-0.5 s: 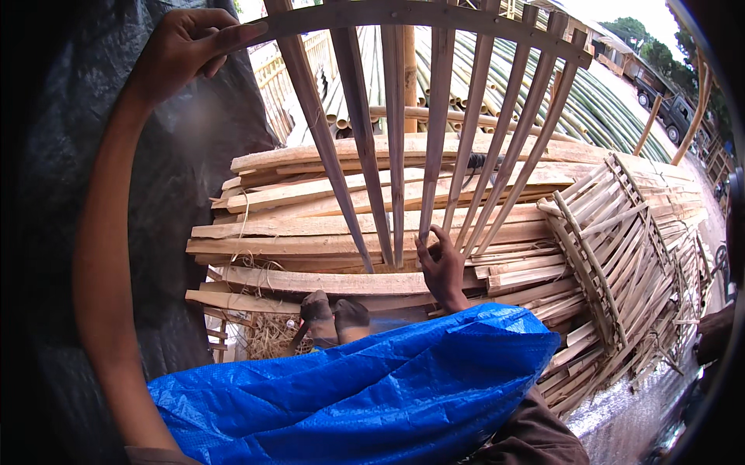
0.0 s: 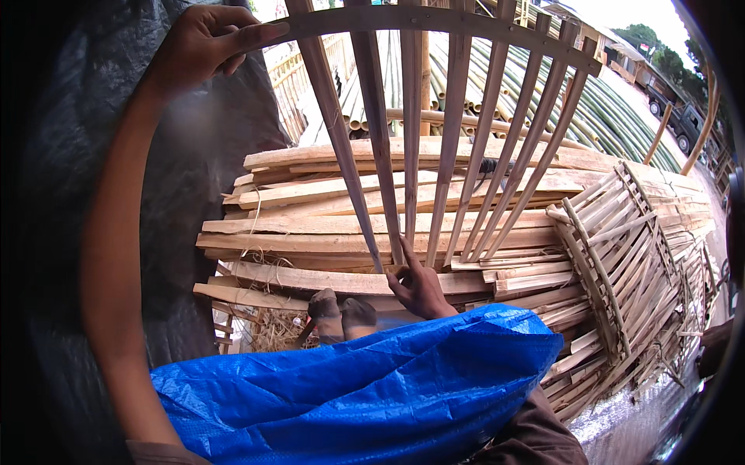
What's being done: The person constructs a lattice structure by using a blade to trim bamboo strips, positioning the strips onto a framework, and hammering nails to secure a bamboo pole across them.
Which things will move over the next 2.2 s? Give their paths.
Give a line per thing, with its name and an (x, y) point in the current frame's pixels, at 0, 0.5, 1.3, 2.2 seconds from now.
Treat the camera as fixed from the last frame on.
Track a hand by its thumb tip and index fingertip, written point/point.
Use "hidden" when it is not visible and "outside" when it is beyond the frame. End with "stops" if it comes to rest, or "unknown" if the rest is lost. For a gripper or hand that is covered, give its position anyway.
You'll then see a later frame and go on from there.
right hand: (389, 278)/(403, 236) (376, 282)/(399, 240) (368, 299)/(385, 252) (364, 308)/(377, 256)

